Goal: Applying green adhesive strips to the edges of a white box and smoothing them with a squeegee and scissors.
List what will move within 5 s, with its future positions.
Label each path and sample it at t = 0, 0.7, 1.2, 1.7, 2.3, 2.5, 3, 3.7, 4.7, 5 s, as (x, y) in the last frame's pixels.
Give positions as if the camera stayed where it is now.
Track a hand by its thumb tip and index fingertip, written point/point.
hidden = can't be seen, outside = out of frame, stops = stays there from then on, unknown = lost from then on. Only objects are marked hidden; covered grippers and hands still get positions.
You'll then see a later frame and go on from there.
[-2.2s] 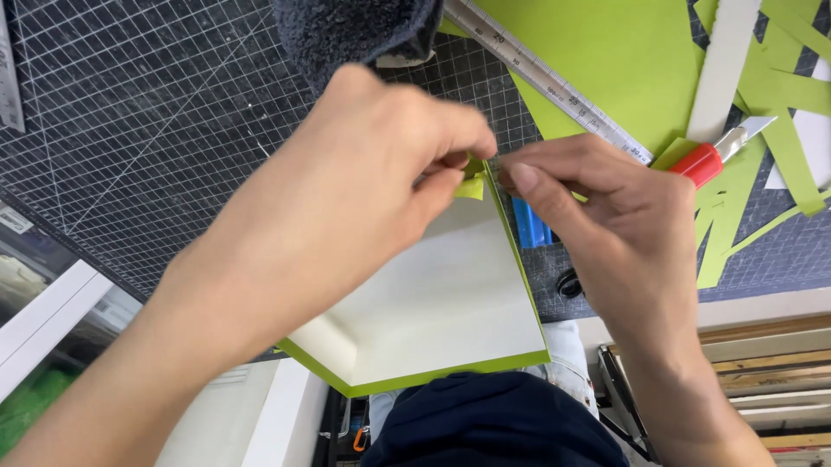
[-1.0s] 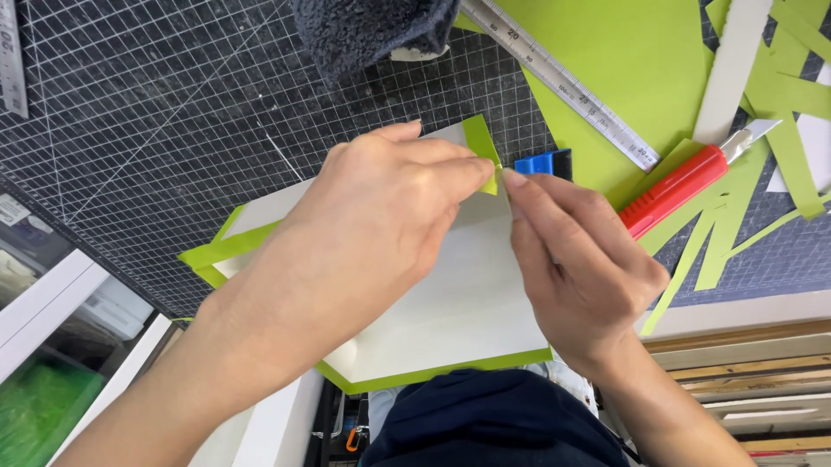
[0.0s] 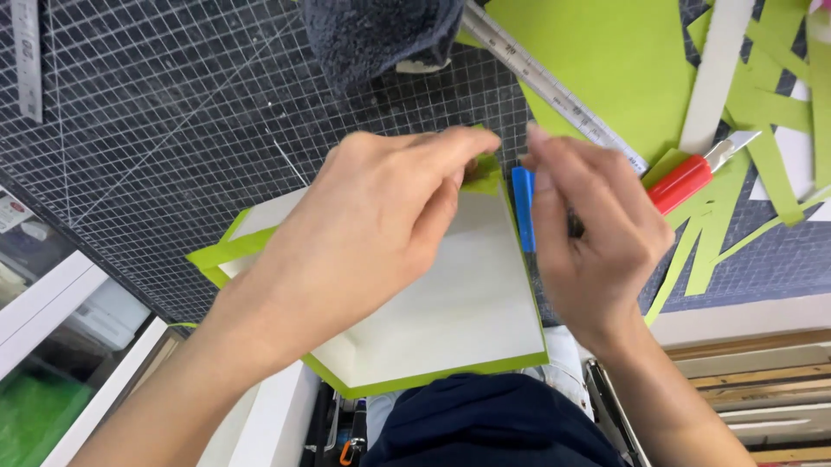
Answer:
blue squeegee with black felt edge: (526, 208) (526, 208) (526, 208) (540, 198) (551, 168) (559, 162) (552, 164) (558, 100) (571, 74) (571, 74)
dark grey fluffy towel: (383, 36) (383, 36) outside (369, 13) stops
left hand: (449, 175)/(491, 163) (421, 160)/(481, 144) outside unknown
right hand: (554, 160)/(538, 133) outside unknown

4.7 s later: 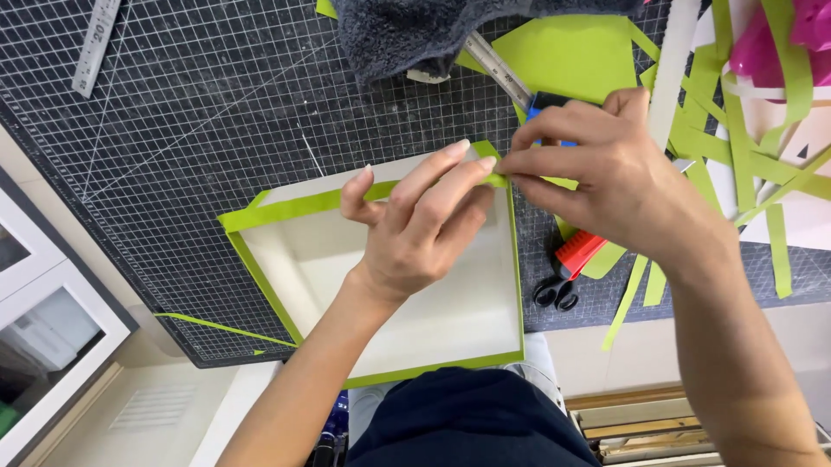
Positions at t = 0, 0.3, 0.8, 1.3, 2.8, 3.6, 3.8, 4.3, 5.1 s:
black-handled scissors: (557, 291) (557, 291) (557, 291) (557, 291) (557, 291) (574, 288) (596, 301) outside outside
tiny green paper scrap: hidden hidden (503, 167) (505, 165) (637, 423) (533, 446) outside outside outside
left hand: (474, 170)/(485, 196) (471, 170)/(482, 204) (473, 170)/(482, 203) (474, 170)/(483, 202) outside (520, 450)/(533, 453) outside outside outside
right hand: (511, 175)/(507, 175) (519, 164)/(514, 160) (510, 174)/(508, 168) (515, 170)/(507, 166) (633, 397)/(624, 389) (560, 304)/(595, 276) (571, 325)/(610, 288) outside outside

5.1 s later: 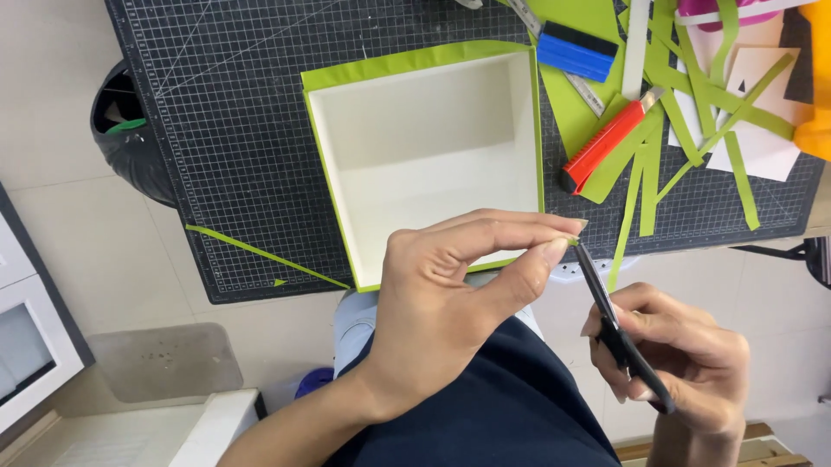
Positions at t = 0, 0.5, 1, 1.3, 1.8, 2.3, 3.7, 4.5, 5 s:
black-handled scissors: (615, 331) (622, 338) (619, 357) (607, 370) (605, 378) (599, 379) (624, 372) (666, 353) (669, 341)
tiny green paper scrap: (571, 240) (563, 259) (575, 272) (559, 289) (564, 301) hidden (583, 287) (660, 254) (628, 236)
left hand: (553, 252)/(570, 251) (548, 263)/(563, 271) (571, 289)/(589, 262) (565, 300)/(578, 289) (569, 315)/(581, 301) (570, 316)/(578, 312) (581, 294)/(603, 279) (631, 265)/(641, 168) (616, 242)/(588, 122)
right hand: (634, 384)/(617, 312) (650, 376)/(623, 317) (636, 392)/(614, 336) (641, 418)/(606, 348) (628, 431)/(599, 355) (628, 431)/(596, 355) (642, 438)/(617, 348) (696, 424)/(660, 330) (711, 405)/(652, 325)

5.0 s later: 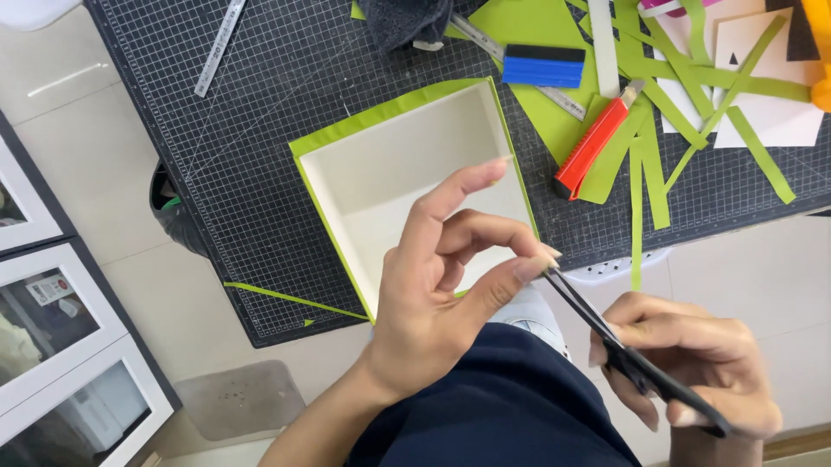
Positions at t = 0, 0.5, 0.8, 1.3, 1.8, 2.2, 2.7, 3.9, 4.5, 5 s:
black-handled scissors: (623, 353) (588, 156) (567, 123) stops
tiny green paper scrap: (545, 263) (474, 76) (469, 17) (495, 26) (510, 17) (506, 19) (510, 18) (503, 69) (494, 75) (493, 75)
left hand: (535, 270)/(495, 166) (467, 84)/(422, 33) (466, 24)/outside (490, 31)/outside outside outside outside (485, 44)/(484, 0) (468, 38)/(475, 13) (463, 35)/(472, 12)
right hand: (672, 414)/(613, 336) (584, 190)/(593, 161) (532, 110)/(535, 91) (514, 83)/(514, 69) (512, 51)/(512, 43) (509, 54)/(509, 44) (510, 55)/(511, 42) (515, 71)/(510, 66) (505, 79)/(500, 76) (507, 77)/(501, 71)

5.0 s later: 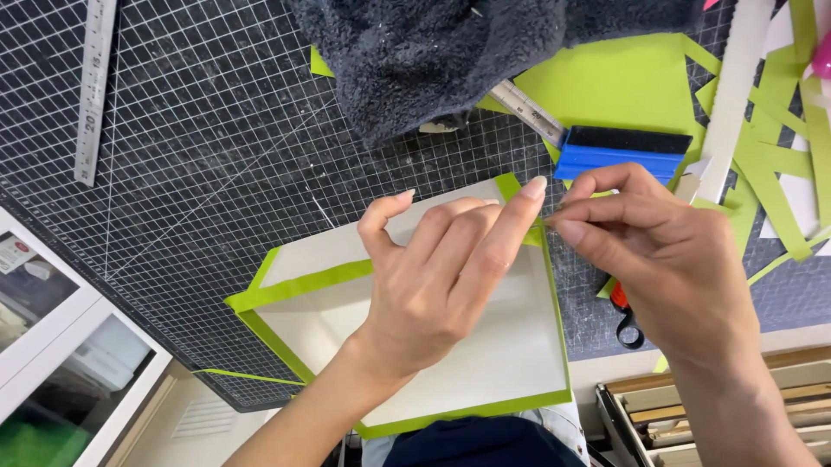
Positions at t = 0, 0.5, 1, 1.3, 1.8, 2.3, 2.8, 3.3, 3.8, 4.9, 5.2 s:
left hand: (507, 198)/(531, 189) (517, 214)/(542, 192) (521, 236)/(552, 183) (520, 220)/(547, 145) (533, 217)/(580, 136) (520, 213)/(592, 127) (513, 207)/(569, 125) (494, 211)/(545, 129) (496, 225)/(550, 139) (494, 171)/(518, 154) (543, 161)/(553, 154)
right hand: (566, 234)/(558, 219) (560, 245)/(553, 220) (562, 248)/(556, 230) (560, 245)/(549, 223) (565, 245)/(552, 217) (574, 245)/(562, 215) (583, 236)/(569, 212) (563, 231)/(554, 210) (563, 237)/(557, 215) (600, 188)/(598, 166) (635, 215)/(638, 195)

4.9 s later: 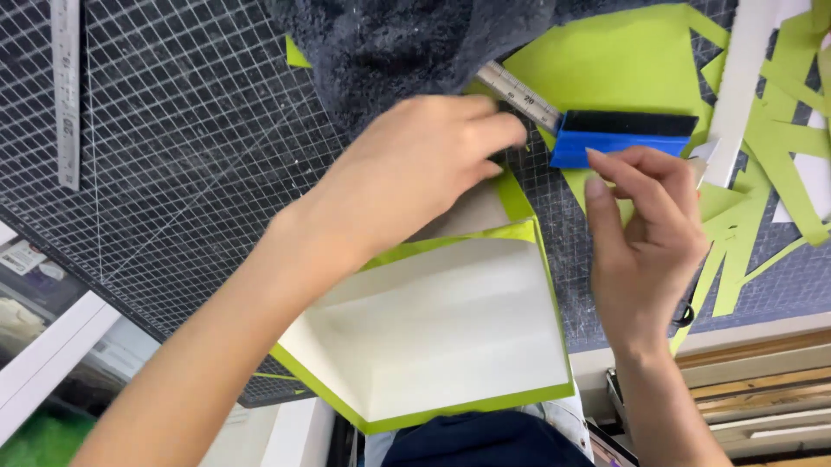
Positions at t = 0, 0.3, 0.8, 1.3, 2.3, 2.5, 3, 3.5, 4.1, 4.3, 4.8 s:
tiny green paper scrap: hidden hidden hidden hidden hidden hidden hidden hidden (534, 199) (536, 196) (562, 189)
left hand: (486, 165)/(510, 147) (537, 154)/(547, 146) (489, 164)/(498, 157) (242, 194)/(212, 224) (441, 287)/(458, 256) (554, 302)/(575, 269) (551, 277)/(555, 277) (533, 236)/(515, 237) (535, 213)/(523, 216) (536, 214)/(530, 217) (520, 174)/(519, 181)
right hand: (599, 179)/(597, 156) (638, 206)/(640, 185) (687, 245)/(694, 223) (544, 171)/(555, 158) (613, 224)/(566, 199) (642, 272)/(567, 249) (636, 268)/(556, 246) (640, 262)/(580, 222) (563, 227)/(540, 206) (566, 224)/(541, 205) (602, 196)/(589, 170)

